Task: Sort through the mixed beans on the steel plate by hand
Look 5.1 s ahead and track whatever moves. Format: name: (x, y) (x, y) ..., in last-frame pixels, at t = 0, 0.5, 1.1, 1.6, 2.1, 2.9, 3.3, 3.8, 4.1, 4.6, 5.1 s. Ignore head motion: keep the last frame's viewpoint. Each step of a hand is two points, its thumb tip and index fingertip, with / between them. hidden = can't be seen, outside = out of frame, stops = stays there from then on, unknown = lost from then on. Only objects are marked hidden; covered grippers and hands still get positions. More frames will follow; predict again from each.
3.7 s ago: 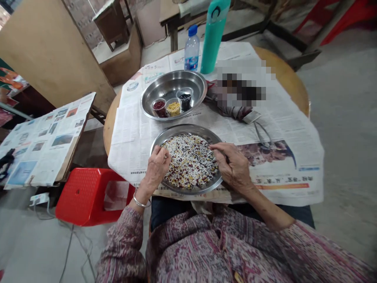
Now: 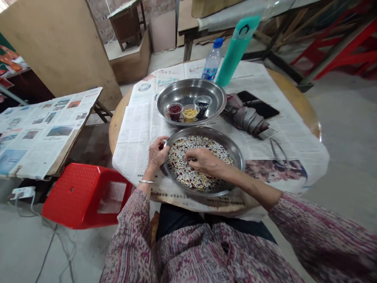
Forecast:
right hand: (192, 162)/(187, 165) (188, 176)/(181, 179) (184, 157)/(181, 154) (193, 179)/(190, 181) (177, 155)/(175, 153) (195, 159)/(188, 158) (177, 154)/(175, 157) (202, 153)/(202, 152) (187, 165)/(182, 160) (182, 144)/(178, 145) (198, 167)/(196, 170)

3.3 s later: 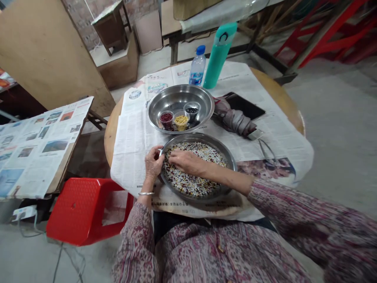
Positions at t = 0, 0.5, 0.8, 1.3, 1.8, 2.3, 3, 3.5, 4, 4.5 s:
right hand: (174, 162)/(171, 165) (197, 159)/(197, 158) (184, 173)/(179, 168) (177, 151)/(173, 152) (195, 174)/(193, 176) (199, 182)/(195, 186) (201, 166)/(195, 168) (190, 165)/(181, 164) (190, 163)/(186, 165) (190, 168)/(184, 168)

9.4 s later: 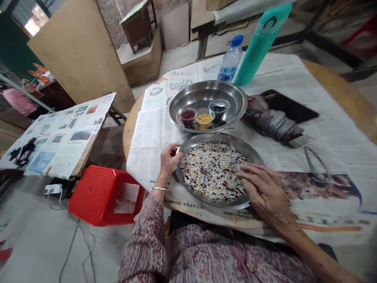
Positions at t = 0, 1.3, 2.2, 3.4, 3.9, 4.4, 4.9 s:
left hand: (180, 153)/(181, 147) (181, 152)/(181, 147) (181, 151)/(179, 146) (244, 170)/(234, 149) (202, 170)/(206, 171) (227, 183)/(230, 180) (236, 173)/(238, 159)
right hand: (243, 180)/(234, 176) (244, 179)/(234, 175) (243, 178)/(232, 173) (255, 178)/(253, 163) (254, 177)/(250, 163) stops

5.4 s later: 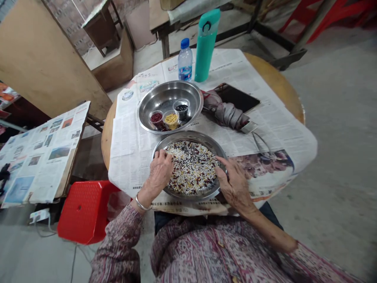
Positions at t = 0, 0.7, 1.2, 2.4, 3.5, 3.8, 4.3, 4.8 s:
left hand: (173, 162)/(172, 159) (191, 180)/(195, 179) (185, 163)/(184, 154) (187, 181)/(185, 182) (208, 176)/(211, 167) (180, 160)/(183, 159) (193, 170)/(200, 167) (183, 161)/(185, 159)

